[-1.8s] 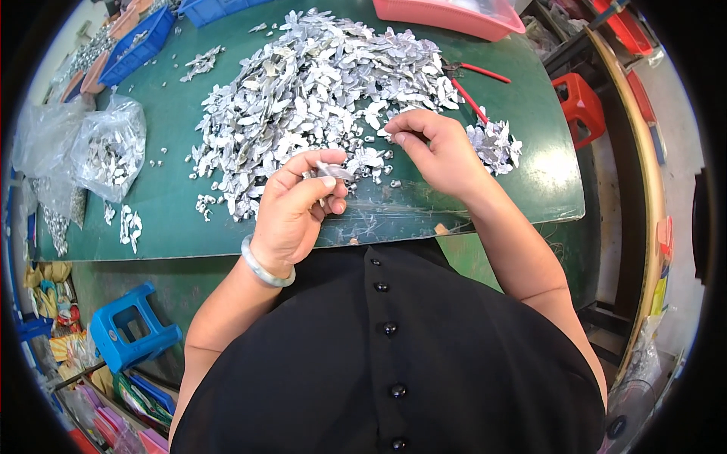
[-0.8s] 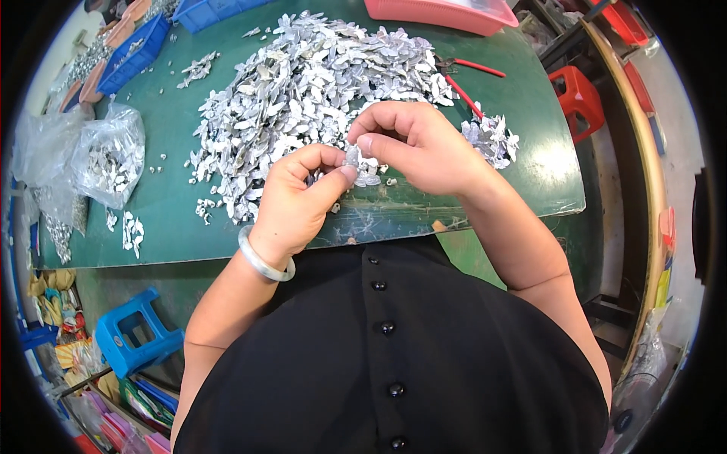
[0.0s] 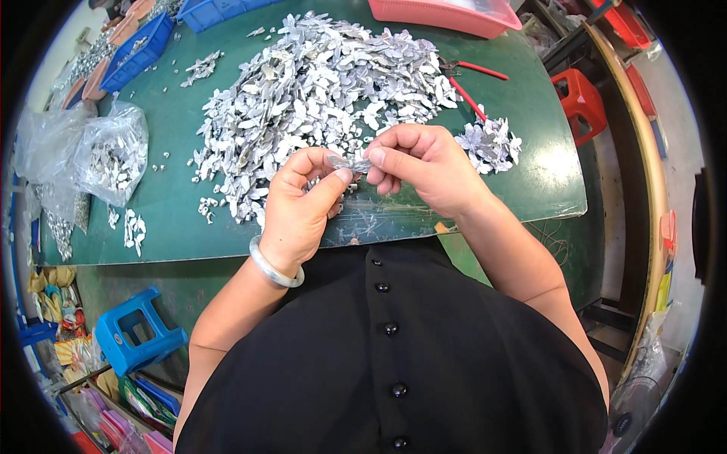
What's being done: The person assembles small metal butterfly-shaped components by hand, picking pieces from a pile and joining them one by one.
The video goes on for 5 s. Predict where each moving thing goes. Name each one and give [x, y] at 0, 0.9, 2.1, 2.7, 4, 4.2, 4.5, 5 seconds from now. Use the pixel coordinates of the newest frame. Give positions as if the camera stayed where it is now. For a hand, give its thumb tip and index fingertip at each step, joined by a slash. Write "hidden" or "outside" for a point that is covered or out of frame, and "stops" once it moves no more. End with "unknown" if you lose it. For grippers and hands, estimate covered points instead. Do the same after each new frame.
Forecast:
bunch of metal butterflies: [314, 184] [317, 205] [314, 211] [314, 209] [316, 195] [316, 196] [319, 195] [325, 198]
silver metal butterfly: [351, 163] [335, 183] hidden hidden hidden hidden hidden hidden
silver metal butterfly: hidden hidden hidden hidden [340, 153] [339, 154] [342, 156] [336, 181]
left hand: [345, 171]/[342, 164] [314, 174]/[337, 164] [305, 165]/[319, 185] [310, 167]/[329, 174] [316, 153]/[322, 156] [317, 156]/[325, 156] [317, 157]/[328, 154] [319, 158]/[338, 157]
right hand: [374, 154]/[369, 159] [351, 112]/[333, 109] [342, 116]/[339, 109] [342, 116]/[344, 111] [357, 133]/[359, 145] [359, 135]/[360, 148] [362, 140]/[362, 151] [353, 163]/[348, 160]

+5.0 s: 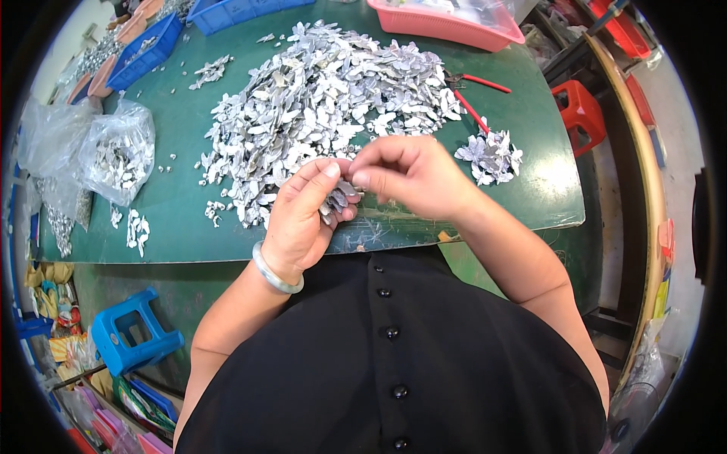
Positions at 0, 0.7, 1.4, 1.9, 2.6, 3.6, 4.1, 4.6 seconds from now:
silver metal butterfly: hidden hidden [351, 136] [357, 160] [358, 162] [354, 183] [343, 197] hidden
left hand: [329, 165]/[348, 165] [343, 178]/[348, 168] [335, 157]/[334, 142] [348, 169]/[346, 169] [345, 171]/[344, 174] [338, 175]/[343, 162] [331, 176]/[324, 178] [329, 177]/[327, 170]
right hand: [363, 172]/[357, 168] [380, 100]/[371, 97] [373, 126]/[372, 127] [376, 143]/[371, 150] [378, 144]/[369, 151] [378, 178]/[371, 169] [378, 109]/[371, 102] [371, 111]/[367, 109]

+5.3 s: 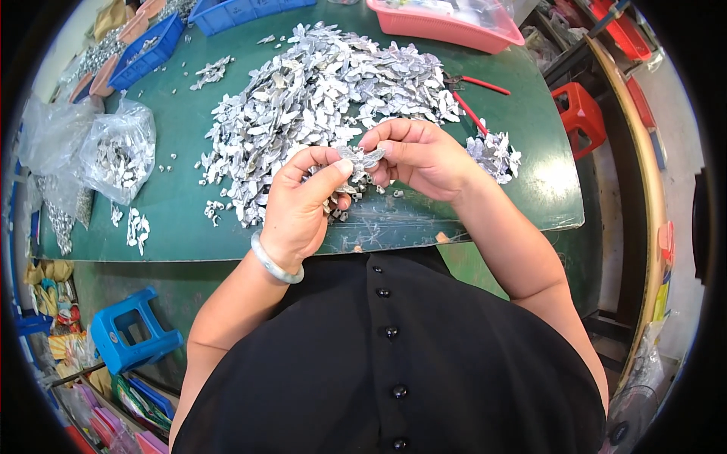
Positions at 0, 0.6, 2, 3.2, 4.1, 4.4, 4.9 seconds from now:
clear plastic bag of metal pieces: [119, 155] [119, 155] [119, 155] [102, 114] [116, 115] [132, 114] [123, 123]
left hand: [341, 165]/[340, 159] [335, 168]/[340, 150] [138, 186]/[131, 171] unknown
right hand: [382, 145]/[366, 144] [382, 164]/[375, 159] [440, 170]/[435, 165] [435, 142]/[428, 138] [417, 154]/[414, 147] [412, 155]/[408, 145] [391, 85]/[388, 75]

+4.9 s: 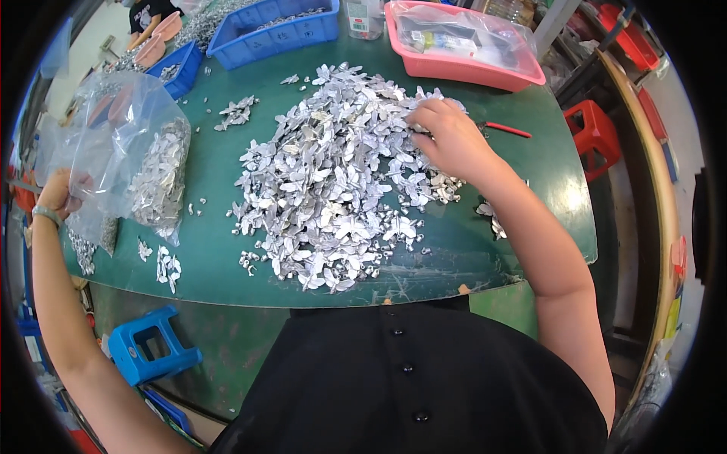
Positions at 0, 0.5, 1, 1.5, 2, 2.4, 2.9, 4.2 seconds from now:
clear plastic bag of metal pieces: [145, 161] [145, 162] [150, 167] [165, 174] stops
silver metal butterfly: hidden hidden hidden [381, 200] [374, 220] [374, 227] [379, 230] [360, 257]
left hand: [81, 170]/[83, 177] [48, 177]/[52, 168] [174, 206]/[163, 144] [357, 219]/[357, 196] [357, 226]/[356, 222] [362, 234]/[362, 231] [364, 240]/[371, 223] [362, 229]/[369, 224]
right hand: [417, 137]/[414, 126] [411, 143]/[408, 140] [423, 159]/[417, 154] [406, 207]/[395, 201] [398, 219]/[389, 218] [394, 222]/[387, 220] [404, 233]/[397, 228] [412, 165]/[416, 164]

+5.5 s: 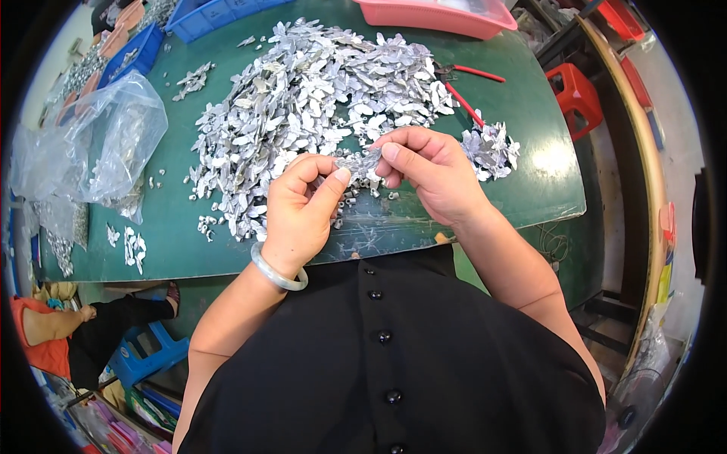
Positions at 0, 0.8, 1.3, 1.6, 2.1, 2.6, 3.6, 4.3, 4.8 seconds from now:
silver metal butterfly: [360, 165] [357, 162] [351, 184] [330, 215] hidden hidden hidden hidden [328, 215]
silver metal butterfly: hidden hidden hidden hidden hidden [360, 132] [355, 155] [359, 159] [352, 160]
left hand: [344, 175]/[343, 177] [340, 180]/[346, 146] [333, 170]/[348, 154] [328, 167]/[340, 172] [342, 172]/[350, 160] [353, 150]/[354, 145] [348, 166]/[342, 164] [347, 168]/[347, 169] [334, 177]/[341, 141]
right hand: [388, 147]/[376, 150] [386, 170]/[378, 158] [382, 185]/[370, 176] [417, 112]/[413, 105] [408, 110]/[408, 107] [384, 136]/[373, 129] [378, 148]/[369, 147] [380, 149]/[370, 150] [380, 164]/[370, 156]

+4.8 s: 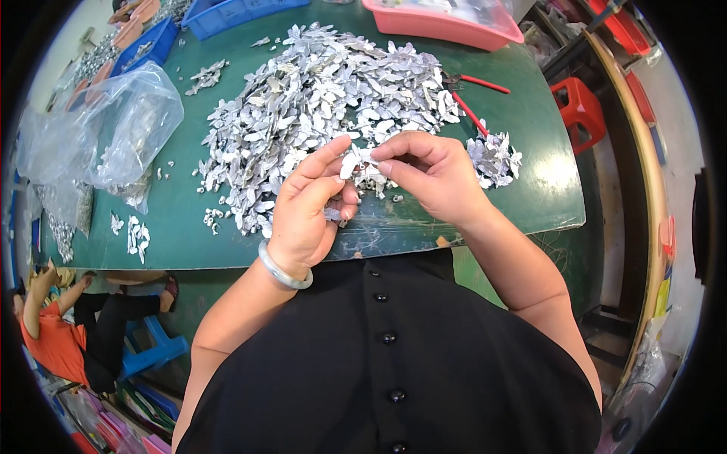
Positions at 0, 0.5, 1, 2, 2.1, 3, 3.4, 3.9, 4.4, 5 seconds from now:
clear plastic bag of metal pieces: [133, 134] [133, 134] [133, 134] [133, 134] [133, 134] [117, 139] [124, 141] [129, 124] stops
silver metal butterfly: [359, 161] [375, 176] [345, 218] hidden hidden hidden hidden hidden hidden hidden
silver metal butterfly: hidden hidden hidden hidden hidden hidden hidden [367, 122] [349, 154] [359, 158]
left hand: [341, 177]/[349, 142] [345, 165]/[359, 160] [343, 191]/[344, 184] [335, 196]/[340, 185] [298, 179]/[304, 165] [121, 106]/[86, 98] [146, 119]/[139, 119] [309, 142]/[307, 115] [332, 160]/[330, 157] [345, 166]/[342, 166]
right hand: [386, 166]/[377, 157] [398, 185]/[388, 170] [426, 131]/[411, 116] [414, 133]/[413, 129] [413, 136]/[411, 132] [434, 124]/[432, 122] [383, 110]/[368, 106] [377, 121]/[368, 123] [378, 144]/[365, 144] [377, 139]/[370, 143]

